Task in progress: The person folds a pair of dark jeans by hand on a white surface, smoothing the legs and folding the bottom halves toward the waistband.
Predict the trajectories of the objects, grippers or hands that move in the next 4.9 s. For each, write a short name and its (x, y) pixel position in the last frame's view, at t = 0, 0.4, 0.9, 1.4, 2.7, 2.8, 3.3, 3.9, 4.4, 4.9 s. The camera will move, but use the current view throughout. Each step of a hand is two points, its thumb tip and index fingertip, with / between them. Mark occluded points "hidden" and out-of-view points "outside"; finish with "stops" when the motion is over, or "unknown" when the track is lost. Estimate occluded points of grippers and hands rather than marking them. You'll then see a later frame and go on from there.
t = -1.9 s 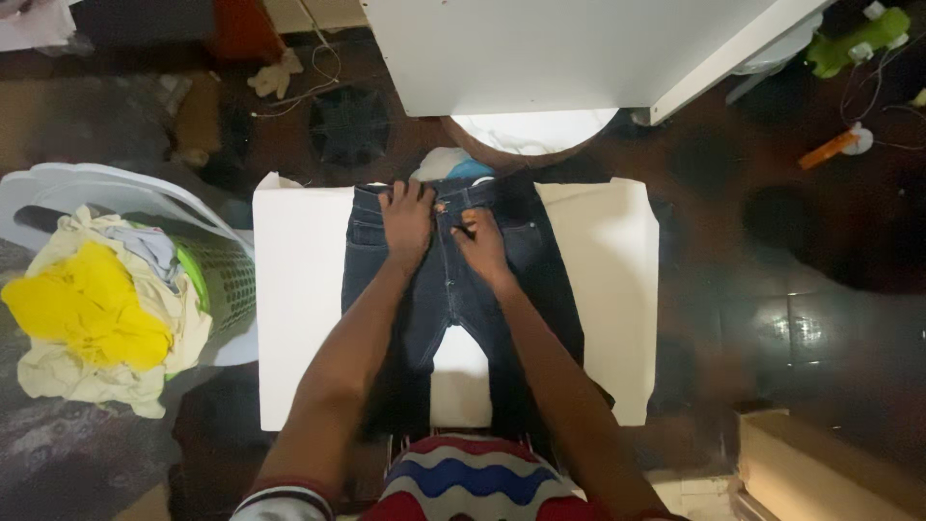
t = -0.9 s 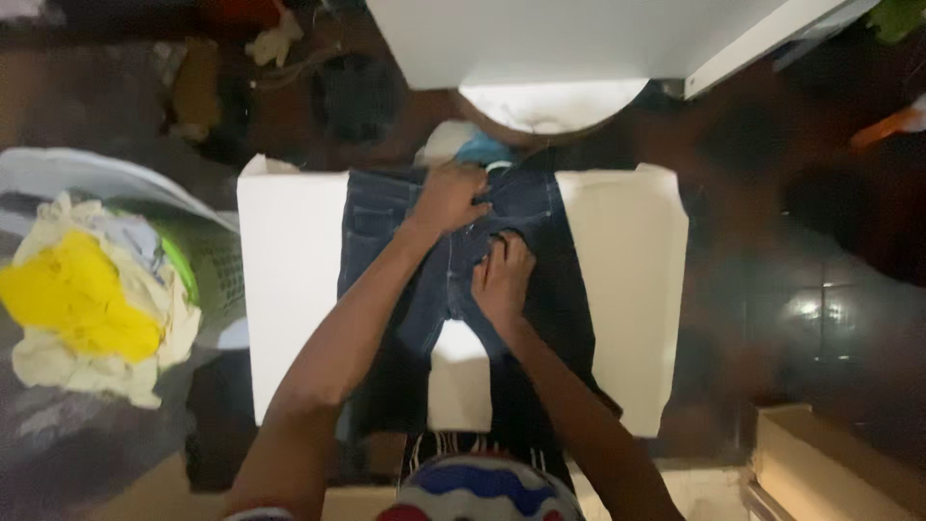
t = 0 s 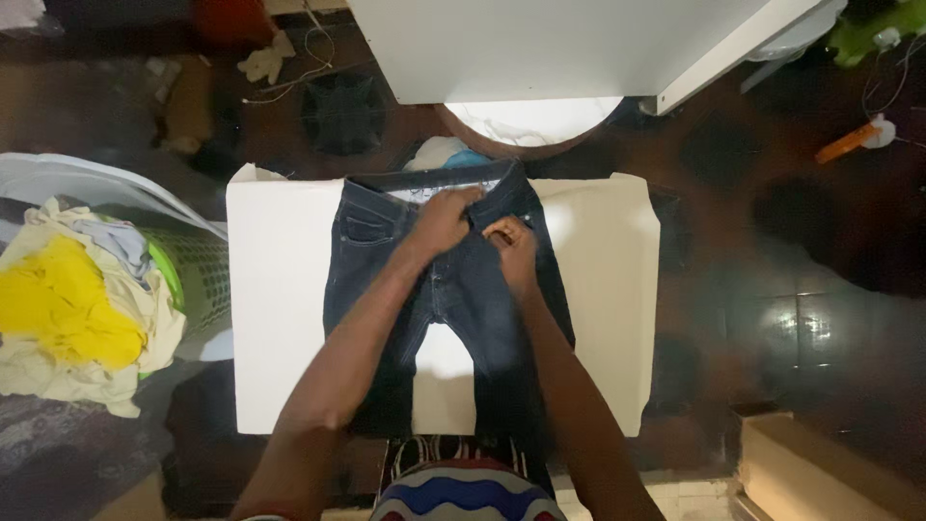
left hand: (461, 215)/(481, 190) (487, 208)/(492, 183) (493, 190)/(487, 170) (481, 179)/(474, 166) (405, 192)/(407, 156) (426, 216)/(430, 179) (420, 235)/(413, 196) (366, 201)/(351, 175) (345, 180)/(335, 191) (344, 170)/(334, 166)
right hand: (489, 235)/(486, 232) (481, 243)/(485, 240) (480, 242)/(497, 254) (469, 226)/(479, 196) (469, 198)/(489, 157) (468, 196)/(488, 157) (469, 195)/(491, 160) (472, 196)/(497, 163) (470, 193)/(494, 163) (468, 193)/(502, 162)

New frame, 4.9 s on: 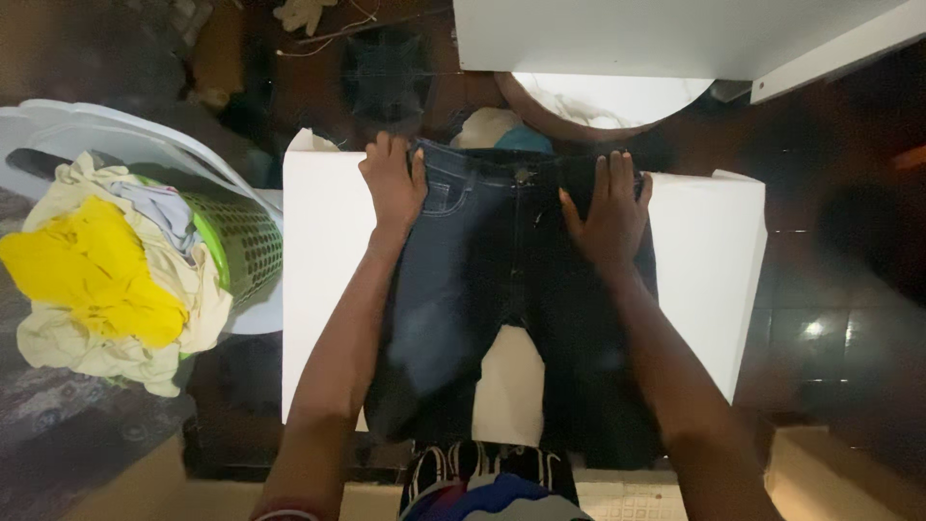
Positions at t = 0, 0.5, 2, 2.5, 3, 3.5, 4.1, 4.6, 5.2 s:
dark blue jeans: (515, 300) (512, 303) (513, 304) (513, 304) (513, 304) (509, 316) (522, 306) (522, 306) (531, 312)
left hand: (419, 153)/(408, 148) (413, 143)/(405, 134) (476, 261)/(477, 220) (493, 273)/(503, 236) (489, 225)/(491, 184) (403, 291)/(374, 277) (409, 341)/(407, 335) (394, 345)/(398, 344) (449, 378)/(448, 360)
right hand: (563, 192)/(606, 159) (576, 188)/(613, 159) (581, 190)/(615, 166) (582, 193)/(613, 168) (581, 190)/(613, 167) (579, 203)/(611, 178) (534, 335)/(553, 312) (495, 335)/(507, 347) (531, 319)/(535, 283)

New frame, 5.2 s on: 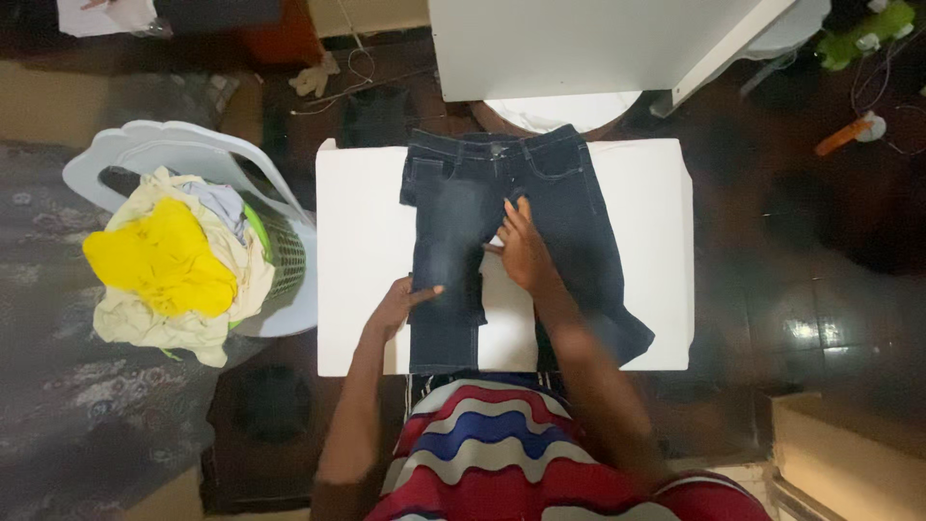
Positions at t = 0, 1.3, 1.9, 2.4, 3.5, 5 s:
dark blue jeans: (499, 239) (501, 258) (504, 250) (506, 258) (513, 265) (520, 262)
left hand: (438, 285)/(438, 282) (426, 224)/(421, 234) (401, 291)/(402, 296) (404, 265)/(406, 253) (466, 328)/(442, 313) (514, 303)/(494, 280)
right hand: (498, 236)/(496, 207) (510, 256)/(507, 259) (477, 310)/(475, 292) (466, 302)/(467, 300) (579, 309)/(615, 278) (565, 279)/(576, 280)

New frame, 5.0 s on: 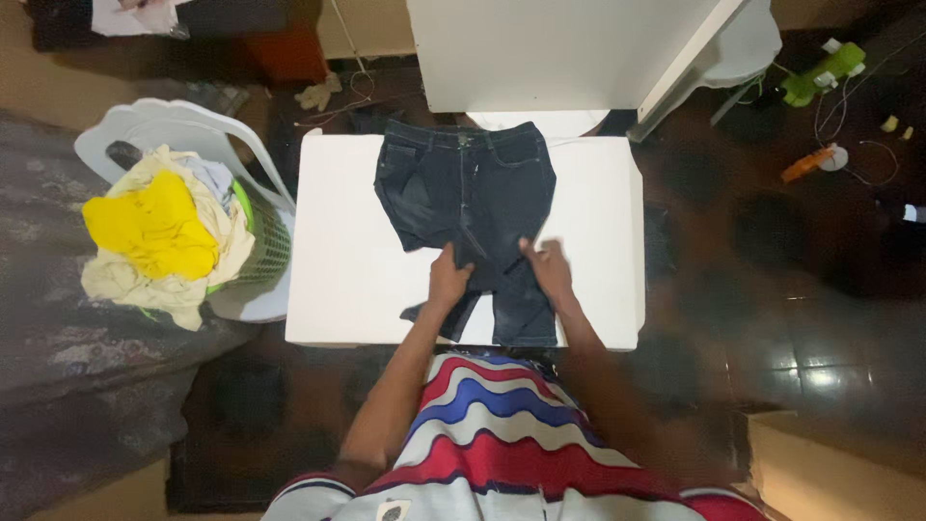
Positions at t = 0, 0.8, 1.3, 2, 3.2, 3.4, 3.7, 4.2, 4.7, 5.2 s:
dark blue jeans: (480, 232) (478, 232) (485, 234) (511, 235) (521, 241) (526, 236) (530, 239) (516, 244) (509, 245) (523, 215)
left hand: (471, 266)/(455, 245) (530, 295)/(539, 286) (425, 207)/(416, 218) (437, 132)/(428, 136) (489, 159)/(479, 172) (479, 156)/(479, 163) (472, 144)/(468, 154) (459, 141)/(459, 147) (475, 124)/(465, 138) (495, 58)/(500, 69)
right hand: (519, 244)/(533, 251) (503, 240)/(511, 246) (519, 244)/(520, 241) (537, 279)/(559, 275) (515, 200)/(526, 199) (555, 204)/(558, 207) (567, 219)/(570, 227) (549, 227)/(556, 233) (538, 259)/(547, 259) (541, 203)/(567, 183)

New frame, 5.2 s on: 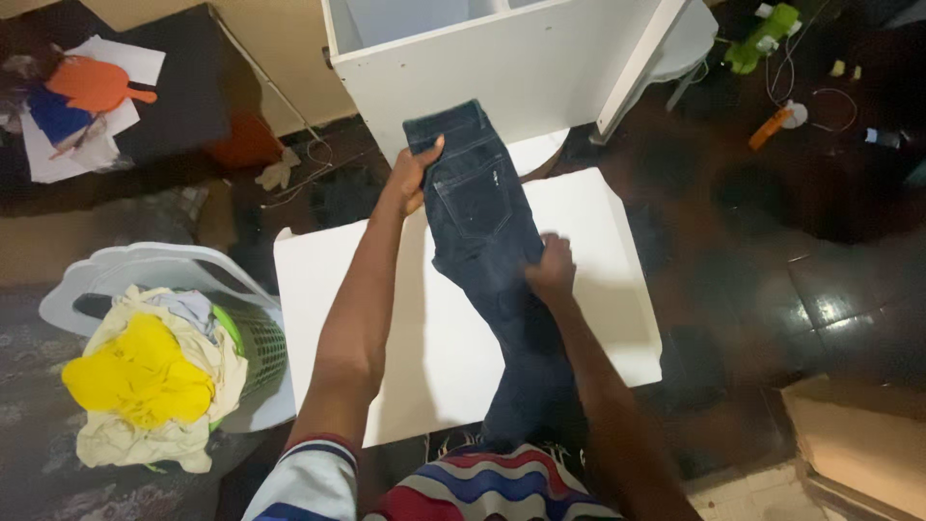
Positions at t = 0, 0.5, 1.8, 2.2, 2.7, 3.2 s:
dark blue jeans: (506, 282) (491, 222) (481, 339) (469, 310) stops
left hand: (441, 139)/(448, 142) (442, 49)/(448, 37) (437, 328)/(414, 272) (424, 289)/(411, 283) (441, 323)/(430, 321) (430, 310)/(452, 314)
right hand: (522, 260)/(544, 234) (501, 123)/(514, 92) (494, 306)/(498, 275) (487, 276)/(495, 263) (494, 292)/(504, 291) (485, 286)/(480, 299)

